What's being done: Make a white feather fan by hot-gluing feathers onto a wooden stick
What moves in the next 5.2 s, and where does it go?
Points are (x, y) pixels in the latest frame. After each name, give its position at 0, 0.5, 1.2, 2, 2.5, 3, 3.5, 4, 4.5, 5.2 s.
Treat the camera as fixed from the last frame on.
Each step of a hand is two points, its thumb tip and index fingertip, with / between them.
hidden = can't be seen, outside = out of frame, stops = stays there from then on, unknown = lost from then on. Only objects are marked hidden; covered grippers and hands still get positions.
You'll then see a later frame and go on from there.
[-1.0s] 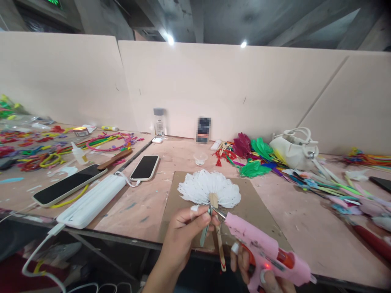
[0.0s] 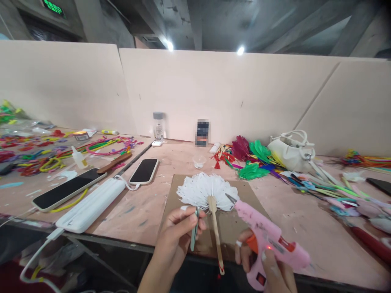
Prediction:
pink hot glue gun: hidden (297, 218) (301, 227) (296, 226) (297, 227) (297, 227) (296, 227) (295, 227) stops
teal tweezers: (194, 231) (206, 174) hidden hidden hidden hidden hidden hidden hidden hidden
left hand: (200, 216)/(200, 215) (215, 177)/(218, 177) (218, 175)/(216, 182) (218, 183)/(215, 191) unknown

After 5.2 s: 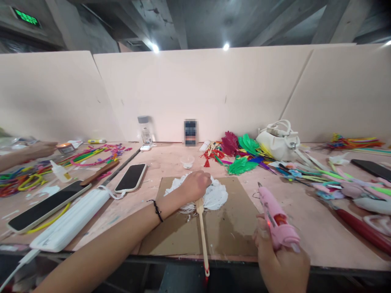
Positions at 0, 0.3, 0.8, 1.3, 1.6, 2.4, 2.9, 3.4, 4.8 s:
pink hot glue gun: (276, 218) (276, 218) (278, 218) (277, 211) (234, 208) (211, 211) (211, 211) (210, 211) (229, 212)
left hand: (205, 183)/(204, 191) (204, 183)/(204, 191) (204, 183)/(204, 191) (204, 183)/(204, 191) (204, 184)/(204, 191) (210, 185)/(207, 188) (212, 186)/(207, 189) (212, 187)/(208, 188) (180, 215)/(190, 222)
right hand: (260, 226)/(257, 224) (259, 224)/(258, 225) (261, 224)/(255, 234) (260, 215)/(254, 229) (227, 214)/(231, 211) (209, 224)/(217, 215) (209, 224)/(215, 216) (209, 224)/(214, 217) (221, 221)/(222, 214)

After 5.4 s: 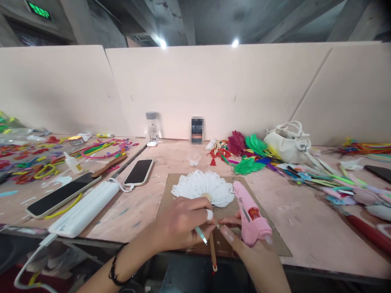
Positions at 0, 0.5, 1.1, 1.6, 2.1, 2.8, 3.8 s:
pink hot glue gun: (249, 214) (245, 214) (247, 213) (249, 213) (214, 210) (248, 233) (256, 217)
teal tweezers: (200, 234) (203, 240) (205, 242) (200, 236) (169, 218) (187, 215) (211, 228)
left hand: (212, 223)/(212, 226) (215, 228)/(212, 233) (216, 231)/(211, 237) (214, 227)/(214, 230) (192, 211)/(191, 215) (215, 220)/(206, 227) (210, 232)/(217, 231)
right hand: (225, 223)/(231, 219) (225, 227)/(226, 223) (225, 226)/(230, 221) (226, 224)/(231, 220) (208, 219)/(211, 216) (215, 225)/(219, 225) (223, 225)/(234, 221)

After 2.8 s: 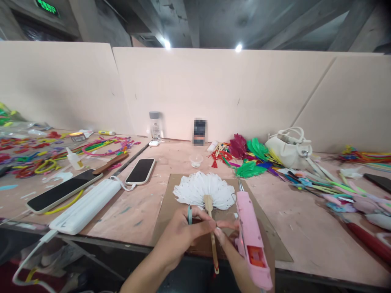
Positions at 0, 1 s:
pink hot glue gun: (250, 236) (259, 220)
teal tweezers: (190, 216) (215, 230)
left hand: (219, 222)/(209, 229) (213, 233)/(221, 233)
right hand: (218, 227)/(222, 227) (226, 227)/(237, 224)

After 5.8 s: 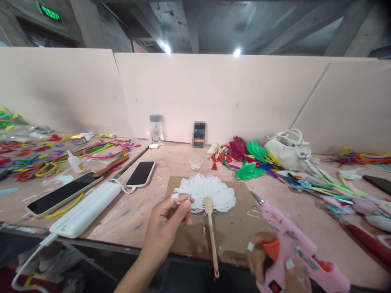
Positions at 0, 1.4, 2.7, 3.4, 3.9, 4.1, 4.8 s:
left hand: (190, 201)/(194, 205) (216, 193)/(210, 200) (213, 195)/(209, 202) stops

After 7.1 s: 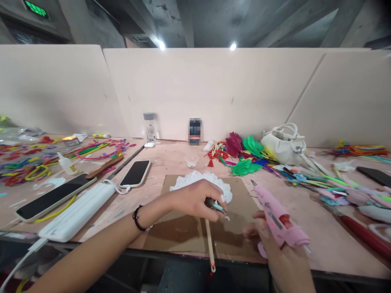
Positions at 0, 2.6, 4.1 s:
pink hot glue gun: (276, 218) (338, 253) (291, 221)
teal tweezers: (216, 207) (219, 198) (238, 215)
left hand: (218, 217)/(224, 221) (235, 210)/(232, 212) (233, 212)/(241, 217)
right hand: (256, 218)/(253, 220) (282, 241)/(292, 248) (250, 218)/(262, 218)

